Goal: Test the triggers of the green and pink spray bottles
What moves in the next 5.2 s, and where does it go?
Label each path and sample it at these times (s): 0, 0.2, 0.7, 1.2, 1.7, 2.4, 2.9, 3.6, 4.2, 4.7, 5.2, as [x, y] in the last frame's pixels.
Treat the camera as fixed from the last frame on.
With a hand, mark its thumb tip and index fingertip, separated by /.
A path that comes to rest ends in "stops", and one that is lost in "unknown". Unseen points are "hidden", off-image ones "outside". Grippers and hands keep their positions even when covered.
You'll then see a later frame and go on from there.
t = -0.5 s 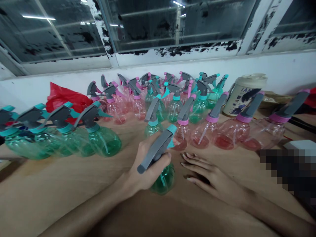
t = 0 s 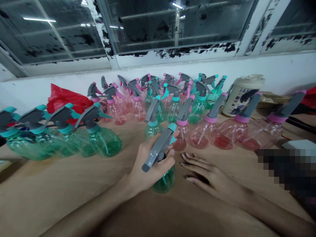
green spray bottle: [162, 163] [162, 162] [159, 166] [116, 156] [125, 135] [124, 132] stops
green spray bottle: [154, 126] [154, 126] [154, 126] [154, 126] [154, 126] [153, 136] [172, 180] [174, 170] [175, 166] stops
left hand: [171, 151]/[176, 139] [175, 154]/[175, 138] [165, 172]/[162, 155] [118, 160]/[114, 153] [129, 137]/[123, 130] [115, 168]/[112, 147] [194, 173]/[182, 146] [184, 155]/[186, 151] [183, 158]/[194, 149] [184, 155]/[193, 145] [185, 154]/[193, 145]

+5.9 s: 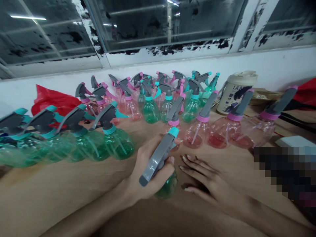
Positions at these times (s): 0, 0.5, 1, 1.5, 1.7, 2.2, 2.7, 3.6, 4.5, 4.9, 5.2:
left hand: [171, 159]/[180, 148] [172, 157]/[180, 148] [168, 161]/[176, 157] [169, 158]/[177, 153] [171, 157]/[178, 151] [170, 158]/[176, 152] [170, 157]/[174, 152] [170, 157]/[175, 156] [173, 156]/[179, 149] [172, 157]/[177, 156] [172, 156]/[180, 148]

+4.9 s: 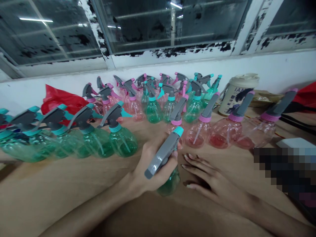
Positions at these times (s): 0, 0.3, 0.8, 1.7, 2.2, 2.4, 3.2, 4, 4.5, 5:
green spray bottle: [166, 166] [165, 166] [167, 170] [148, 149] [147, 135] [147, 132] stops
pink spray bottle: [176, 124] [176, 124] [176, 124] [176, 124] [176, 124] [176, 124] [175, 135] [169, 171] [169, 167] [169, 173]
left hand: [175, 154]/[180, 153] [175, 153]/[183, 145] [182, 165]/[165, 136] [149, 155]/[143, 153] [148, 134]/[143, 132] [148, 131]/[144, 128] [163, 166]/[163, 154] [176, 166]/[185, 150] [177, 161]/[187, 157] [180, 160]/[192, 149]
right hand: [190, 186]/[183, 167] [190, 186]/[182, 167] [181, 195]/[179, 161] [145, 177]/[156, 147] [173, 143]/[179, 137] [180, 138]/[190, 127] [170, 145]/[182, 134] [187, 190]/[181, 162] [188, 189]/[182, 163] [190, 190]/[183, 162]

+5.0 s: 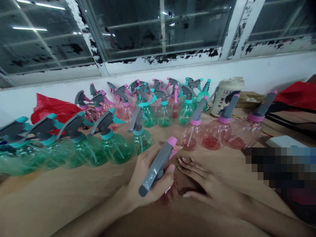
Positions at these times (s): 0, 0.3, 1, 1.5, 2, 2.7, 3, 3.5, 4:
left hand: [171, 166]/[182, 154] [172, 166]/[185, 152] [172, 167]/[184, 154] [167, 172]/[177, 170] [171, 168]/[178, 163] [172, 168]/[177, 163] [171, 167]/[174, 165] [170, 166]/[176, 165] [170, 165]/[176, 160]

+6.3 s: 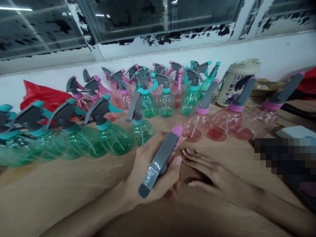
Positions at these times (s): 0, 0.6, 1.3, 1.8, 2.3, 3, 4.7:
pink spray bottle: hidden [165, 174] [168, 176] [170, 142] [168, 128] [171, 120] [171, 120]
pink spray bottle: [199, 117] [199, 117] [199, 117] [199, 117] [199, 117] [199, 116] [168, 166]
right hand: [192, 184]/[182, 159] [192, 184]/[182, 158] [175, 201]/[177, 155] [164, 154]/[178, 136] [164, 139]/[177, 116] [195, 119]/[199, 112] [191, 173]/[187, 155]

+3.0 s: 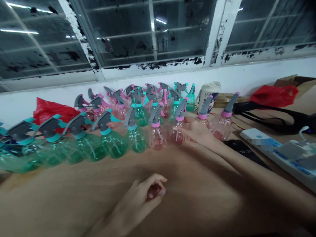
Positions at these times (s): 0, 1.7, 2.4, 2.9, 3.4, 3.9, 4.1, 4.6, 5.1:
pink spray bottle: [179, 124] [152, 156] [155, 153] stops
left hand: [162, 190]/[167, 186] [159, 147]/[158, 146] [164, 144]/[165, 144] [165, 145]/[167, 141] [164, 146]/[167, 143] [164, 145]/[167, 143] [164, 145]/[168, 140] [164, 146]/[166, 144] [164, 146]/[165, 144]
right hand: [175, 126]/[180, 121] [175, 169]/[172, 155] [179, 171]/[174, 156] [180, 171]/[175, 155] [180, 172]/[174, 155] [180, 172]/[174, 155] [180, 172]/[174, 157] [180, 172]/[173, 159] [180, 171]/[175, 155]

